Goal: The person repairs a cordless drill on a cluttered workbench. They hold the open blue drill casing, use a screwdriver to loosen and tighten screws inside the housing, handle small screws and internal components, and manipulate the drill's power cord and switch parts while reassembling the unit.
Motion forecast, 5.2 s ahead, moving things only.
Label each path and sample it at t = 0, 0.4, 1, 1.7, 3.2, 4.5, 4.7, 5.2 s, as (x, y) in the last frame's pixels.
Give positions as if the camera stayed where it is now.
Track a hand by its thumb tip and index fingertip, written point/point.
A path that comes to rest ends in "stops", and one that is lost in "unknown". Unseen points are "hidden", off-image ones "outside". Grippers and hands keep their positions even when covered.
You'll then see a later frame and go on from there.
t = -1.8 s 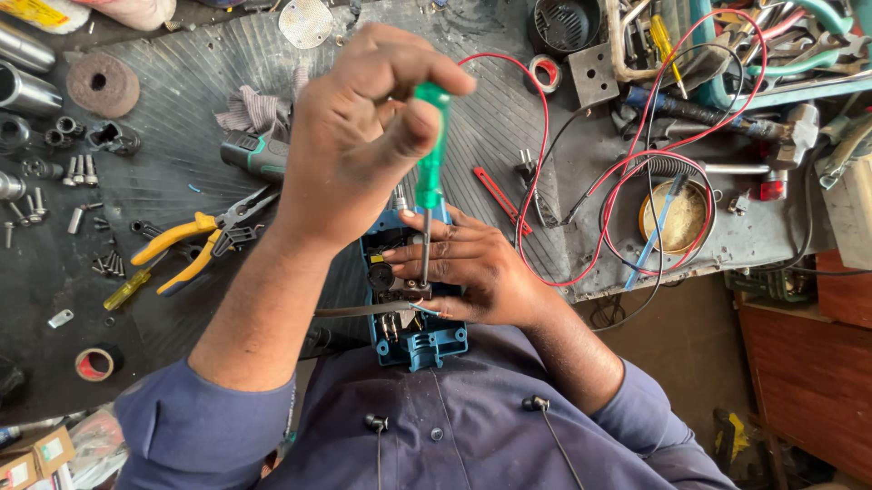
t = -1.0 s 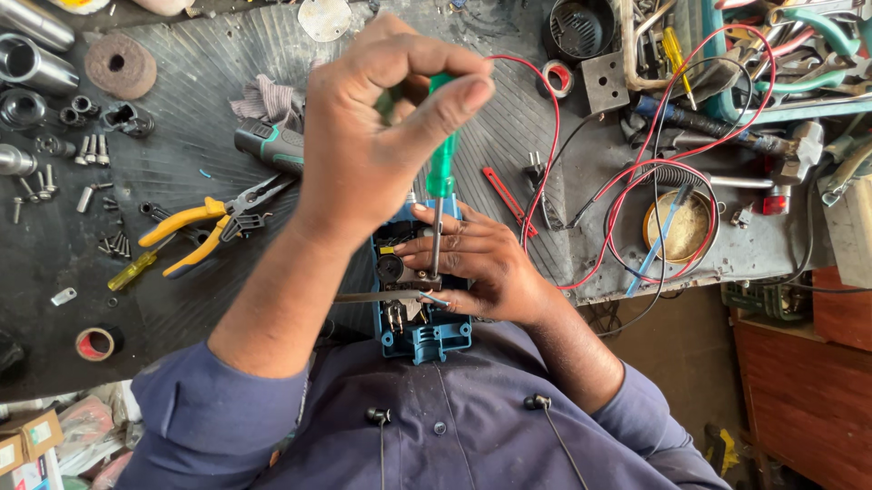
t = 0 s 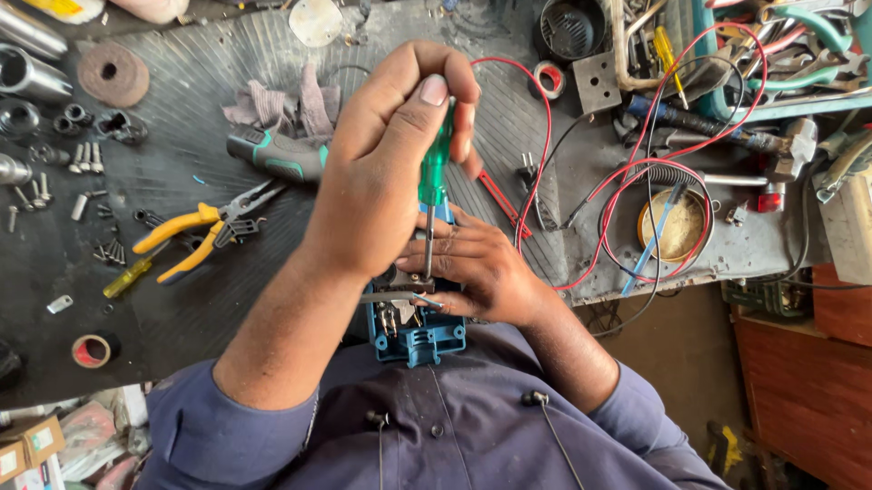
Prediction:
green-handled screwdriver: (433, 180) (419, 187) hidden hidden (276, 324) (309, 298) (308, 301) (302, 302)
open blue tool casing: (416, 289) (417, 284) (422, 301) (402, 257) (410, 267) stops
dark grey power cord: (379, 295) (379, 295) (379, 295) (379, 295) (289, 314) (296, 286) (302, 290) (306, 301)
black rectangular switch block: (414, 282) (413, 282) hidden hidden (422, 264) stops
left hand: (433, 82)/(464, 95) (402, 62)/(414, 112) (442, 237)/(460, 265) (500, 308)/(504, 323) (431, 319)/(419, 310) (430, 335)/(427, 326) (428, 334)/(426, 326) (429, 328)/(420, 326)
right hand: (422, 301)/(405, 263) (422, 301)/(405, 262) (441, 319)/(439, 291) (445, 305)/(421, 272) (461, 323)/(449, 309) (468, 328)/(468, 337) (484, 334)/(485, 316) (474, 318)/(472, 323)

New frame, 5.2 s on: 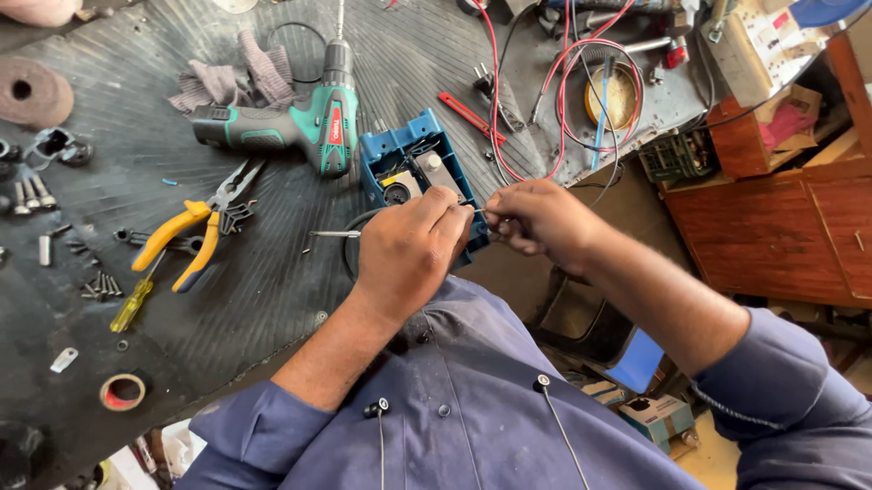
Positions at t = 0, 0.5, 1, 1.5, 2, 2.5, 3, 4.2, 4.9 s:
green-handled screwdriver: (345, 234) (346, 228) (356, 225) (352, 225) (353, 227) (347, 254) (424, 219) (402, 193) (403, 192)
black rectangular switch block: (437, 174) (437, 174) (437, 174) (437, 174) (437, 174) (437, 174) (425, 158) (421, 148) (420, 159)
left hand: (467, 217)/(459, 217) (472, 210)/(459, 212) (472, 209)/(469, 201) (470, 208)/(465, 196) (460, 211)/(461, 200) (463, 198)/(458, 192) (434, 202)/(436, 177) (415, 163)/(413, 144) (421, 173)/(389, 133)
right hand: (492, 211)/(490, 218) (501, 209)/(489, 199) (486, 197)/(497, 205) (476, 197)/(482, 189) (473, 192)/(473, 191) (464, 181)/(467, 173) (438, 183)/(436, 158) (429, 160)/(415, 122) (428, 172)/(416, 133)

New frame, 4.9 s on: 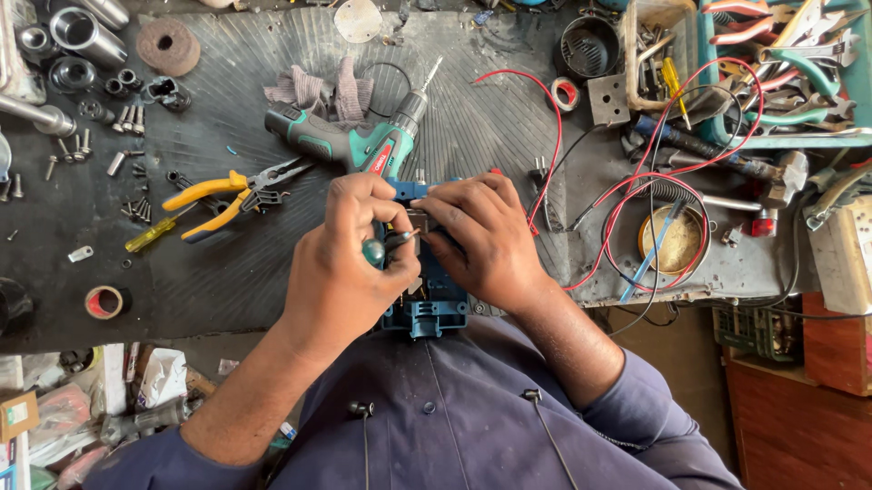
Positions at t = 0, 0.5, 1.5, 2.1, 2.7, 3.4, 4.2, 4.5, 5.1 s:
green-handled screwdriver: (379, 249) (292, 232) (377, 287) (374, 281) (386, 156) (478, 151) (493, 167) (488, 171) (507, 141)
open blue tool casing: (424, 264) (425, 261) (423, 253) (425, 254) (425, 261) (426, 283) (424, 270) stops
black rectangular switch block: (422, 225) (423, 229) (427, 245) (425, 248) stops
left hand: (410, 238)/(383, 192) (416, 255)/(417, 250) (418, 270)/(410, 275) (417, 273)/(412, 283) (430, 177)/(379, 80) (494, 180)/(516, 96) (527, 156)/(575, 103) (532, 143)/(570, 115) (554, 153)/(559, 82)
right hand: (425, 240)/(422, 201) (424, 244)/(428, 213) (431, 257)/(451, 249) (431, 261)/(446, 249) (432, 273)/(442, 251) stops

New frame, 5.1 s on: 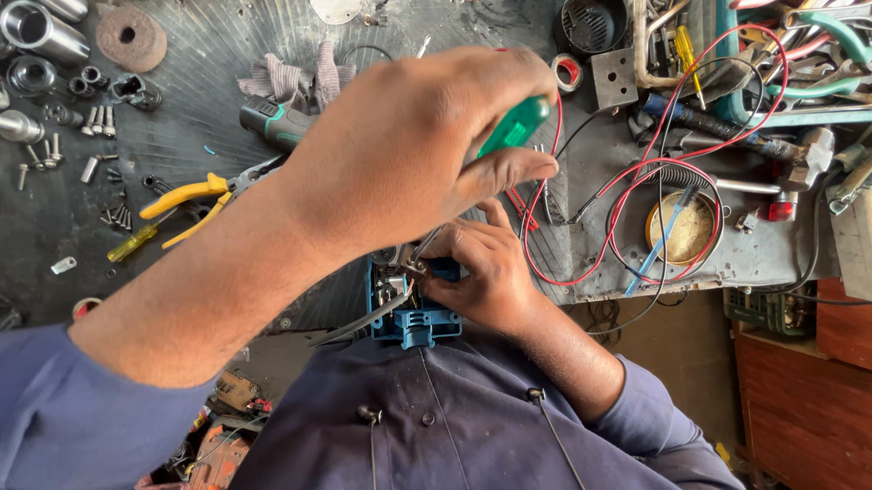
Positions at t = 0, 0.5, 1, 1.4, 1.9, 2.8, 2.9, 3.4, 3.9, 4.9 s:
green-handled screwdriver: (493, 152) (476, 149) (348, 295) (363, 290) (365, 290) (305, 240) (278, 225) (292, 232) (323, 305) (383, 250)
open blue tool casing: (416, 276) (415, 298) (412, 260) (416, 259) (413, 256) (414, 259) (415, 258) (414, 258) (412, 258) (418, 268)
left hand: (548, 164)/(551, 84) (549, 172)/(538, 97) (400, 292)/(382, 290) (398, 289)/(396, 297) (402, 286)/(398, 299) (332, 252)/(333, 206) (302, 229)/(295, 185) (352, 253)/(256, 115) (363, 313)/(326, 248) (425, 280)/(404, 189)
right hand: (422, 276)/(434, 258) (428, 275)/(430, 247) (412, 270)/(434, 254) (413, 272)/(437, 260) (433, 307)/(426, 256) (387, 329)/(407, 250) (387, 325)/(405, 255) (399, 319)/(399, 254) (392, 310)/(395, 242) (392, 315)/(378, 216)

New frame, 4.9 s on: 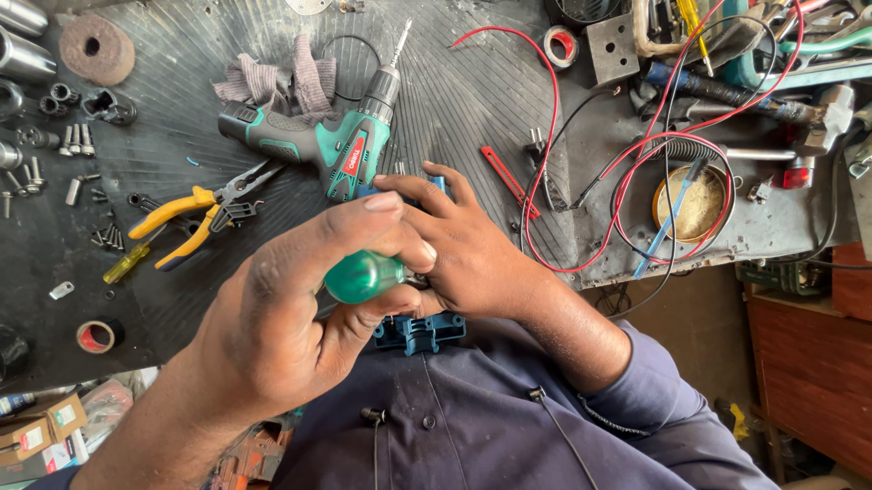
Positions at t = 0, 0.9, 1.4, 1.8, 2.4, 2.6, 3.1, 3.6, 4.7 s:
green-handled screwdriver: (365, 276) (439, 261) (484, 252) (470, 276) (512, 270) hidden hidden hidden (539, 260)
open blue tool casing: (414, 272) (416, 349) (369, 225) (376, 220) (379, 225) (380, 240) (378, 235) (380, 240) (381, 230)
left hand: (415, 300)/(380, 213) (589, 314)/(657, 272) (531, 276)/(522, 238) (530, 287)/(528, 279) (547, 303)/(555, 261) (559, 283)/(555, 268) (531, 262)/(531, 246) (566, 269)/(582, 231) (525, 232)/(533, 262)
right hand: (390, 323)/(368, 222) (403, 267)/(380, 229) (403, 263)/(378, 224) (384, 277)/(386, 245) (386, 257)/(380, 230) (401, 279)/(395, 251) (401, 253)/(399, 243) (387, 263)/(387, 247) (439, 191)/(394, 204)

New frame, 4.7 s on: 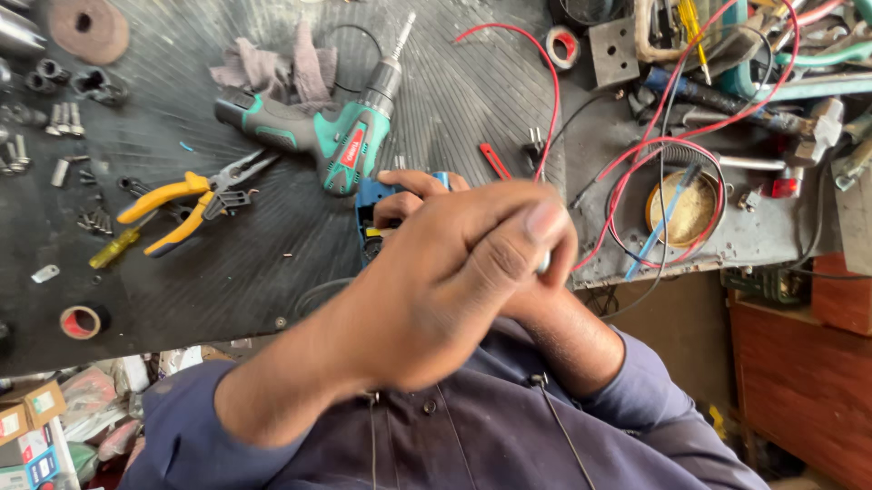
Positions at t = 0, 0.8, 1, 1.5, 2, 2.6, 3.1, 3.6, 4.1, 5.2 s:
green-handled screwdriver: (542, 261) hidden hidden hidden hidden hidden hidden hidden (281, 277) (337, 376)
open blue tool casing: (379, 225) (372, 221) (404, 260) (410, 287) (403, 260) (390, 215) (394, 215) (400, 222) (405, 262) (396, 259)
dark grey power cord: (320, 289) (320, 289) (320, 289) (320, 289) (320, 289) (320, 289) (320, 289) (320, 289) (320, 289) (374, 329)
left hand: (532, 233)/(534, 263) (525, 271)/(526, 243) (535, 262)/(518, 278) (493, 234)/(481, 271) (514, 262)/(497, 284) (514, 279)/(534, 266) (476, 290)/(500, 265) (420, 323)/(422, 329) (352, 271)/(343, 246) (380, 360)/(375, 322)
right hand: (438, 188)/(392, 199) (395, 253)/(379, 215) (398, 255)/(387, 228) (407, 294)/(387, 242) (415, 287)/(384, 216) (409, 273)/(384, 226) (438, 281)/(421, 241) (447, 289)/(436, 262) (433, 302)/(437, 251) (450, 301)/(416, 273)

